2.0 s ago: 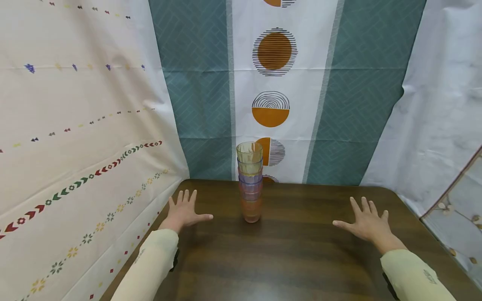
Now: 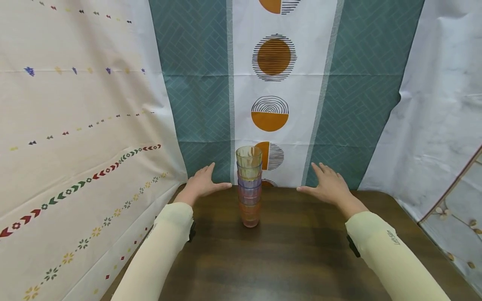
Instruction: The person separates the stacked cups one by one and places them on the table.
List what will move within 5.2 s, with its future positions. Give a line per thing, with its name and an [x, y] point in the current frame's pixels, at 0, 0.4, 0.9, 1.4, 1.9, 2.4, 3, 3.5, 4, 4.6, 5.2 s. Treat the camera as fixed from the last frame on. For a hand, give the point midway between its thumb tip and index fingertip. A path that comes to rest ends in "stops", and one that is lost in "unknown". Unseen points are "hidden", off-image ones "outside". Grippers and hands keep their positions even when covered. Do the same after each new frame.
yellow translucent cup: [249, 161] [249, 161] [249, 161] [249, 161] [249, 162] [249, 162] [251, 150] [267, 141] [282, 145] [295, 158] [299, 181]
left hand: [219, 173] [229, 172] [238, 168] [245, 167] stops
right hand: [304, 175] [292, 168] [278, 160] [267, 155] [255, 154] [251, 153] [254, 140] [270, 130] [286, 134] [299, 149] [304, 173]

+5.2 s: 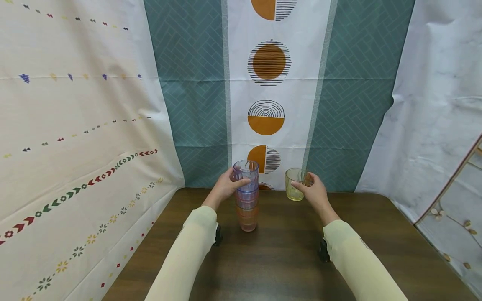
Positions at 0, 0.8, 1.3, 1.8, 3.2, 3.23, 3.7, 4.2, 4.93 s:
yellow translucent cup: [296, 184] [299, 208] [296, 213] [293, 215] [290, 216] stops
right hand: [300, 176] [302, 201] [299, 207] [296, 212] [300, 204] [300, 204] [298, 198] [284, 186] [264, 172]

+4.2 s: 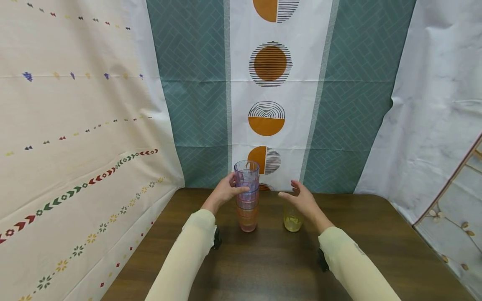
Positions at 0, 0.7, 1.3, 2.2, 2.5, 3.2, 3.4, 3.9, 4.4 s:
blue translucent cup: [247, 176] [247, 176] [247, 175] [247, 175] [247, 175] [249, 163] [253, 159] [277, 157] [301, 162]
right hand: [284, 186] [265, 172] [254, 169] [247, 169] [248, 168] [252, 156] [256, 152] [283, 151] [308, 155]

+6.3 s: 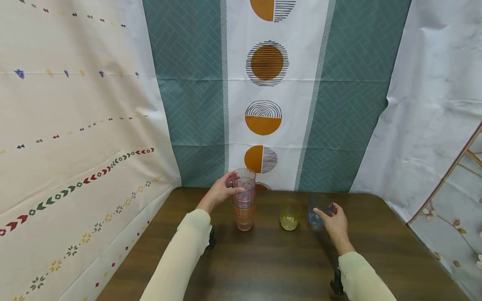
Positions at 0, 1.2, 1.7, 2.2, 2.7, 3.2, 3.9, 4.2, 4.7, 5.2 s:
blue translucent cup: [319, 211] [317, 219] [317, 219] [311, 216] stops
right hand: [323, 207] [322, 215] [323, 211] [319, 203] [310, 196] [293, 188] [267, 181] [260, 180] [251, 177] [246, 177]

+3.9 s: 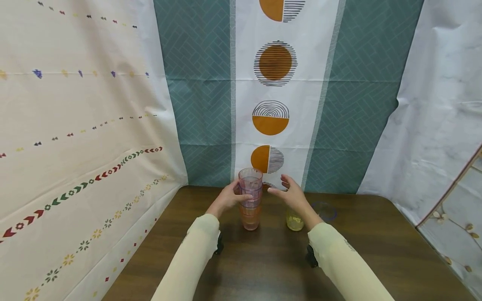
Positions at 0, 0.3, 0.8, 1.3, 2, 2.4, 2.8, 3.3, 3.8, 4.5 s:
pink translucent cup: [251, 183] [251, 183] [251, 183] [250, 183] [250, 182] [252, 177] [253, 170] [268, 169] [285, 183] [298, 205]
right hand: [274, 181] [267, 180] [258, 177] [253, 177] [251, 175] [254, 171] [256, 164] [272, 163] [290, 177] [303, 199]

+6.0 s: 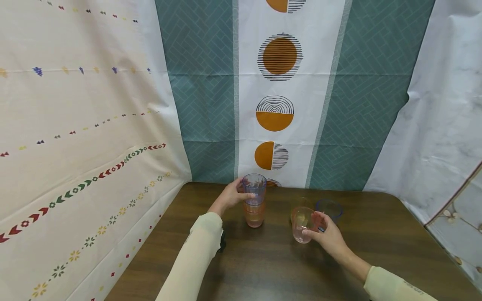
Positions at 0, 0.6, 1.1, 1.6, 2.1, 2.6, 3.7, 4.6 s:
right hand: [308, 222] [305, 226] [305, 229] [306, 229] [308, 227] [311, 218] [299, 194] [276, 178]

